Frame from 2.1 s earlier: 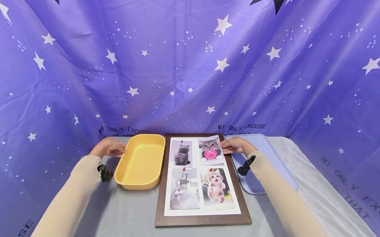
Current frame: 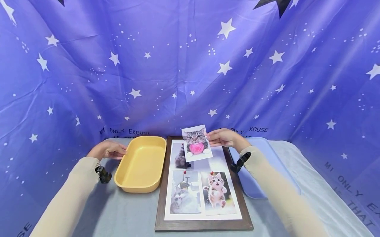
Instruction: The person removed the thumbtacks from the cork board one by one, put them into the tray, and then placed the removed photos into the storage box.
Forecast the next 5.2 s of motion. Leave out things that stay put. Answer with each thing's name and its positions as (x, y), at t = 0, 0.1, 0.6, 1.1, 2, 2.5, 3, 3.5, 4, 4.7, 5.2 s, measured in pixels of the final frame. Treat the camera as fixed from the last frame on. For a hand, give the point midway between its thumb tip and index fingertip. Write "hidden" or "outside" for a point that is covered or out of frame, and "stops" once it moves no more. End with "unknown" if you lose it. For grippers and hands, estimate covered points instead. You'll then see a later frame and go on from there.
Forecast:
photo of tabby cat with pink ball: (197, 143) (194, 143) (180, 143) (173, 144) (164, 148) (158, 152) (154, 154) (150, 155) (149, 156) stops
right hand: (209, 137) (206, 137) (193, 137) (187, 138) (176, 142) (169, 145) (163, 147) (160, 149) stops

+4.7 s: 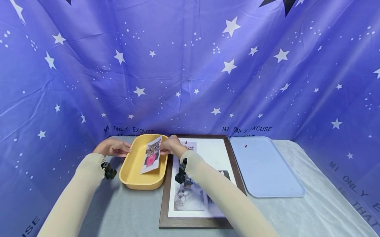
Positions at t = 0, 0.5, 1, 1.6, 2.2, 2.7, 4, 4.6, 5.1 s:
photo of tabby cat with pink ball: (152, 155) (151, 155) (151, 156) (150, 156) (148, 157) (147, 158) (146, 162) stops

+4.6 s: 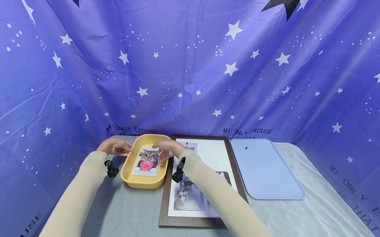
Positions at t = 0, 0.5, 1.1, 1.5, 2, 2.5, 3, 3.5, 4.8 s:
left hand: (135, 150) (135, 150) (141, 135) (167, 132) (190, 148) (196, 156) stops
right hand: (158, 151) (158, 149) (163, 142) (175, 130) (187, 126) (188, 134) (189, 139) (189, 142) (190, 144)

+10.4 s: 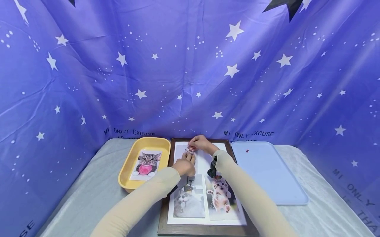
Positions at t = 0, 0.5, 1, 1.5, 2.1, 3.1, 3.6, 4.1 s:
red thumbtack: (189, 146) (190, 146) (196, 145) (210, 140) (239, 139) (250, 150) (253, 154) (251, 156)
right hand: (191, 146) (194, 146) (199, 142) (214, 139) (242, 137) (254, 149) (257, 153) (256, 155)

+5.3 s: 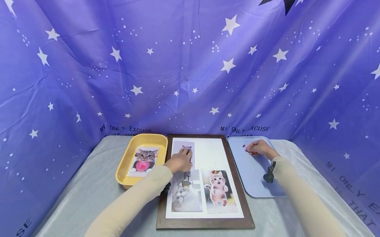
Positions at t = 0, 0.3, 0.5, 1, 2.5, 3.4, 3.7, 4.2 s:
right hand: (252, 151) (251, 151) (251, 151) (251, 151) (251, 150) (212, 136) (200, 137) (194, 139)

